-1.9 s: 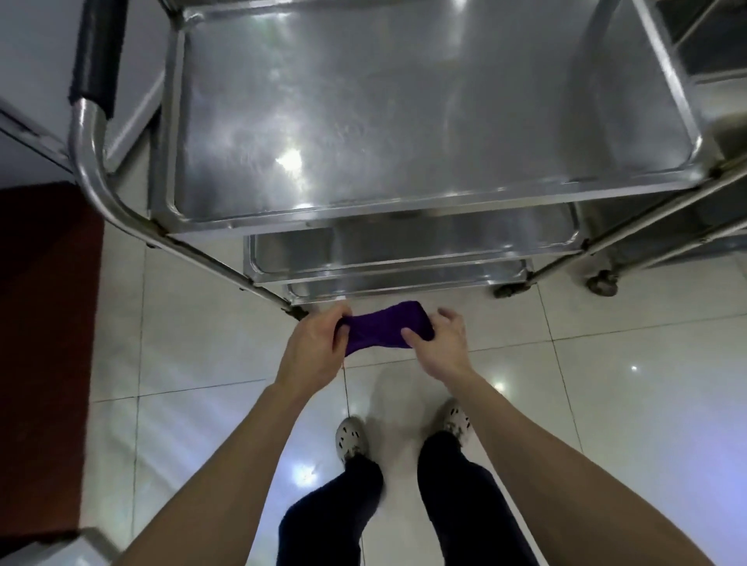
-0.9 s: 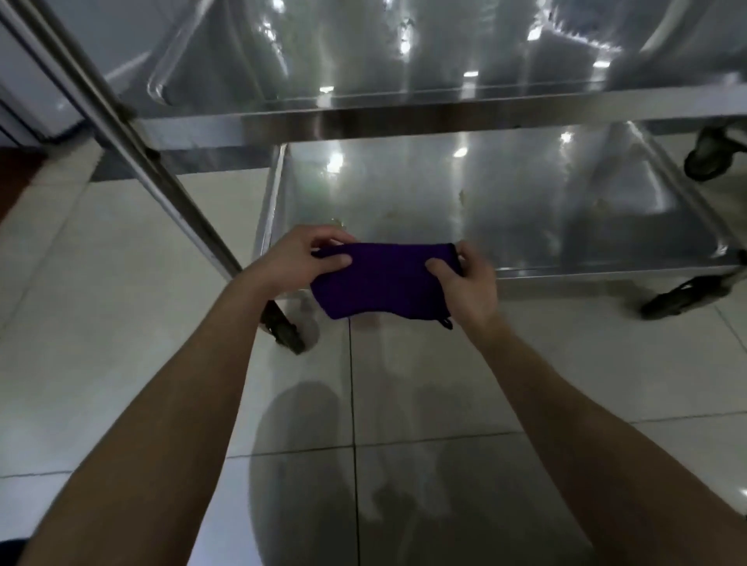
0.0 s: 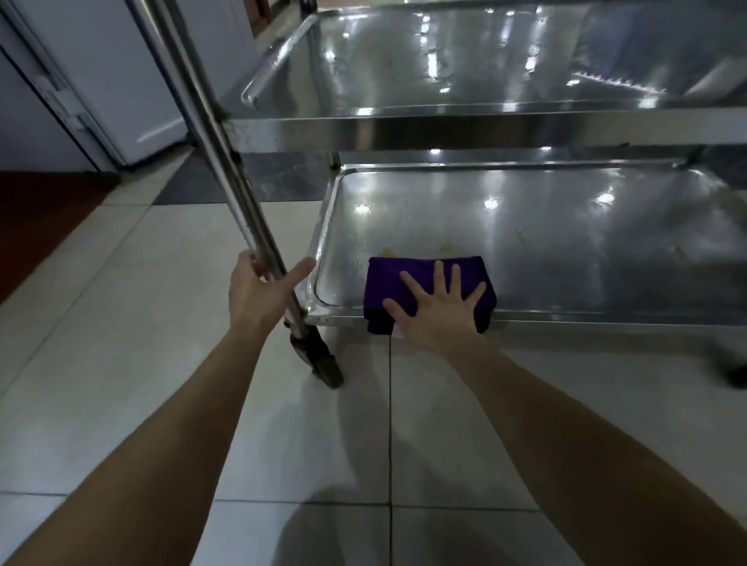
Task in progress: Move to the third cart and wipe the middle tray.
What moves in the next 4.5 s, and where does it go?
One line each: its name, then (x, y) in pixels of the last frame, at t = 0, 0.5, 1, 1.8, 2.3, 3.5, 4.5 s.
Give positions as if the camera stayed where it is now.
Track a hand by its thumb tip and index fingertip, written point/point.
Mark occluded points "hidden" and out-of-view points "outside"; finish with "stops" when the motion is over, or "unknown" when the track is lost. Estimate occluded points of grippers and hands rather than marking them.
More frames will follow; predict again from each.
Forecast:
purple cleaning cloth: (427, 292) (450, 270) (375, 256) (468, 242) (361, 252) (538, 277) (475, 271)
left hand: (313, 257)/(278, 263) (309, 254)/(308, 275) (305, 259)/(304, 275) (303, 259)/(306, 276) (300, 259)/(303, 274) (428, 265)/(393, 253) (418, 264)/(403, 262)
right hand: (387, 300)/(408, 270) (410, 273)/(430, 244) (331, 265)/(351, 236) (429, 242)/(446, 220) (325, 258)/(337, 233) (514, 284)/(511, 255) (450, 285)/(444, 257)

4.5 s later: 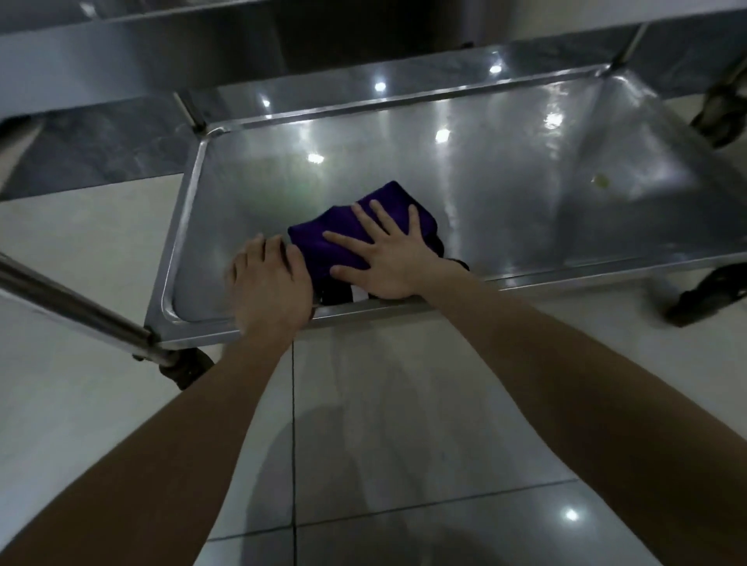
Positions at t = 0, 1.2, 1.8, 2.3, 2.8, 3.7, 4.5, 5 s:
purple cleaning cloth: (365, 243) (517, 224) (557, 152) (542, 203) (660, 185) (523, 238) (415, 183) (360, 232)
left hand: (288, 247)/(277, 244) (437, 239)/(421, 226) (438, 237)/(422, 222) (442, 234)/(421, 223) (446, 239)/(423, 224) (461, 228)/(440, 210) (278, 273)/(253, 243) (273, 266)/(257, 233)
right hand: (332, 267)/(330, 229) (485, 235)/(480, 199) (527, 154)/(526, 130) (512, 214)/(507, 184) (629, 189)/(625, 163) (501, 255)/(481, 221) (370, 198)/(380, 162) (325, 260)/(322, 220)

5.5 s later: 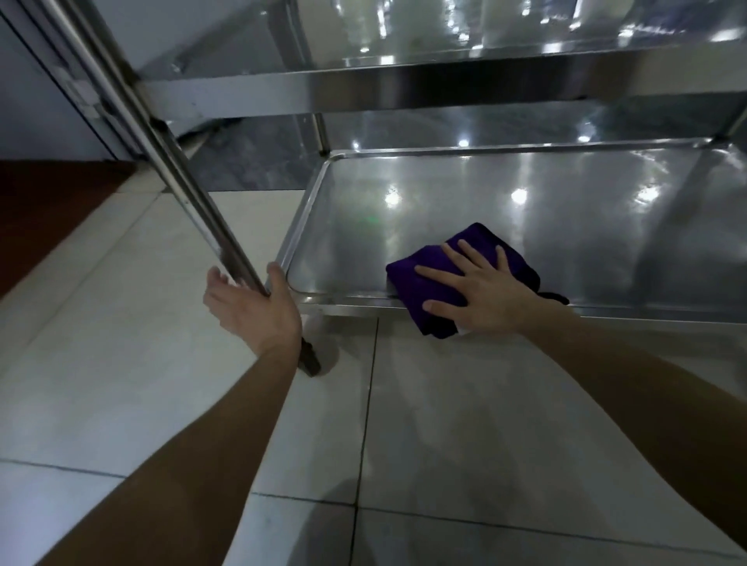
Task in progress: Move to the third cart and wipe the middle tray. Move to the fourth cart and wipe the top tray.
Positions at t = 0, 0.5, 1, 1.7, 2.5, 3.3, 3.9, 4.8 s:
purple cleaning cloth: (460, 279) (343, 251) (333, 265) (502, 300) (632, 310) hidden hidden hidden
left hand: (273, 265)/(227, 270) (237, 260)/(225, 250) (240, 257)/(225, 248) (440, 304)/(424, 307) (542, 333)/(540, 287) unknown
right hand: (428, 302)/(421, 263) (298, 271)/(308, 237) (291, 289)/(296, 254) (522, 323)/(493, 292) (655, 322)/(615, 280) unknown

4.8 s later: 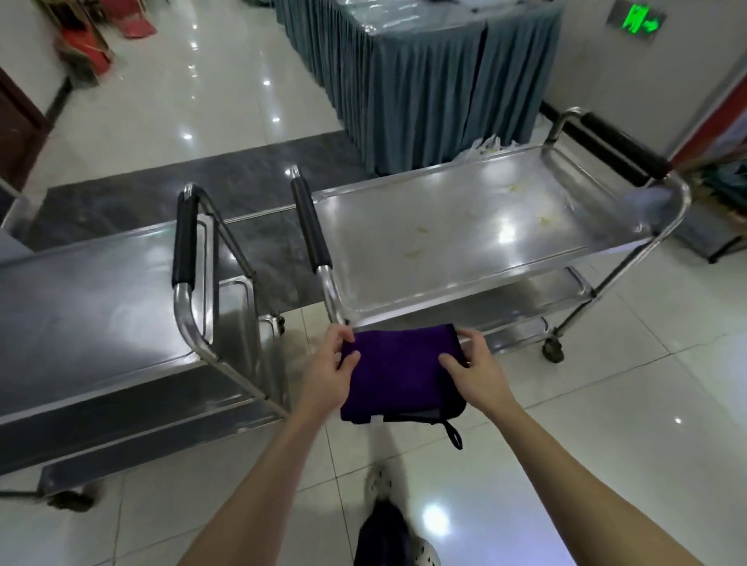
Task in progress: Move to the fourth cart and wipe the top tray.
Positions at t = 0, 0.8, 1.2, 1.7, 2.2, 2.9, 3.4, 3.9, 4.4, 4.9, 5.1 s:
purple cleaning cloth: (402, 373) (397, 283) (399, 288) (448, 228) (395, 205) (364, 264) (338, 208) (450, 211) (369, 278) (336, 212) (345, 246)
left hand: (353, 349)/(354, 336) (330, 229)/(312, 206) (316, 249)/(303, 214) (318, 248)/(306, 214) (315, 244)/(301, 212) (318, 241)/(304, 208) (316, 241)/(301, 209) (316, 244)/(303, 211) (317, 244)/(305, 208) (311, 239)/(299, 206) (311, 239)/(299, 205)
right hand: (444, 353)/(452, 330) (366, 290)/(379, 261) (369, 301)/(378, 271) (420, 234)/(429, 214) (368, 210)/(377, 195) (334, 276)/(340, 252) (314, 213)/(317, 200) (423, 209)/(434, 197) (338, 289)/(342, 265) (311, 216)/(318, 203) (319, 258)/(322, 242)

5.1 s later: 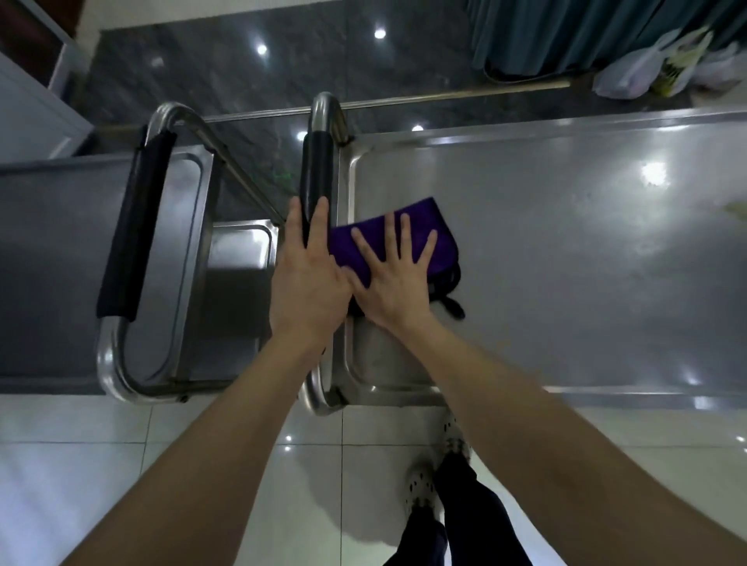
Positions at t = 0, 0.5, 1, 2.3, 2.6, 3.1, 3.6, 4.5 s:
purple cleaning cloth: (393, 252) (561, 343) (610, 344) (729, 207) (646, 309) outside outside outside
left hand: (331, 261)/(319, 197) (341, 257)/(332, 210) (509, 337)/(495, 236) (541, 318)/(530, 210) (529, 319)/(527, 218) (654, 334)/(634, 226) (701, 315)/(662, 198) (712, 310)/(666, 193)
right hand: (347, 270)/(362, 234) (519, 352)/(531, 305) (561, 349)/(581, 305) (677, 198)/(697, 170) (606, 332)/(605, 282) (732, 334)/outside outside (743, 296)/outside

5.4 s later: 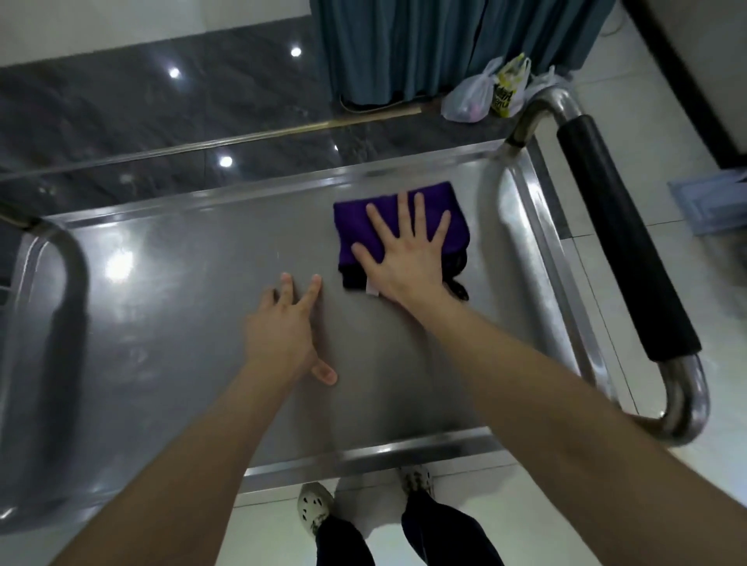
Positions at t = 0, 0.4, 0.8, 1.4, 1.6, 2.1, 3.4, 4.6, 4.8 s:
purple cleaning cloth: (402, 236) (479, 340) (469, 183) (428, 379) (409, 387) (357, 237) (233, 441) outside outside
left hand: (346, 380)/(319, 264) (345, 389)/(318, 268) (349, 374)/(321, 258) (352, 371)/(317, 263) (299, 358)/(269, 312) (226, 403)/(186, 364) outside outside outside
right hand: (359, 244)/(378, 207) (434, 353)/(454, 301) (423, 182)/(446, 148) (383, 404)/(399, 346) (362, 412)/(377, 352) (302, 244)/(331, 200) (188, 479)/(193, 418) (232, 564)/(253, 536) outside

